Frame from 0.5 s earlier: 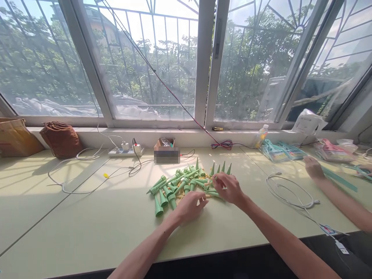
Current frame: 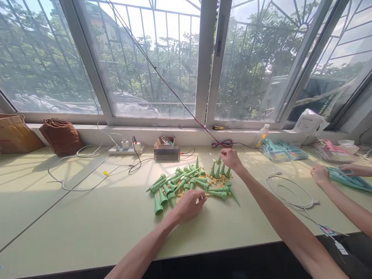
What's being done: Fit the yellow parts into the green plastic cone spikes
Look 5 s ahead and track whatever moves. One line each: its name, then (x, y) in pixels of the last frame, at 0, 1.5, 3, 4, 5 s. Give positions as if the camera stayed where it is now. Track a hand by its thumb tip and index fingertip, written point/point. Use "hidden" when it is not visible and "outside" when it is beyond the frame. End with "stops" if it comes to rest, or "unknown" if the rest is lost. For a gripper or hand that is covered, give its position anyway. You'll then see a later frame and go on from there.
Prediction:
green plastic cone spike: (234, 195) (234, 195) (235, 196) (211, 181) (209, 185)
left hand: (205, 198)/(205, 204) (205, 201)/(205, 207) (206, 200)/(206, 206) (206, 203)/(209, 196) (203, 202)/(207, 196)
right hand: (220, 154)/(219, 157) (209, 154)/(208, 151) (228, 186)/(228, 182) (208, 182)/(207, 179) (207, 175)/(206, 173)

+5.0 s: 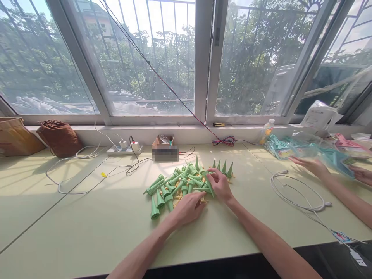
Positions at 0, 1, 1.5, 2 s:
green plastic cone spike: (209, 185) (202, 182) (201, 181) (200, 184)
left hand: (204, 203)/(208, 196) (201, 188)/(199, 199) (200, 183)/(205, 196) (202, 190)/(203, 180)
right hand: (207, 174)/(207, 173) (207, 176)/(207, 181) (207, 177)/(206, 182) (204, 181)/(203, 184)

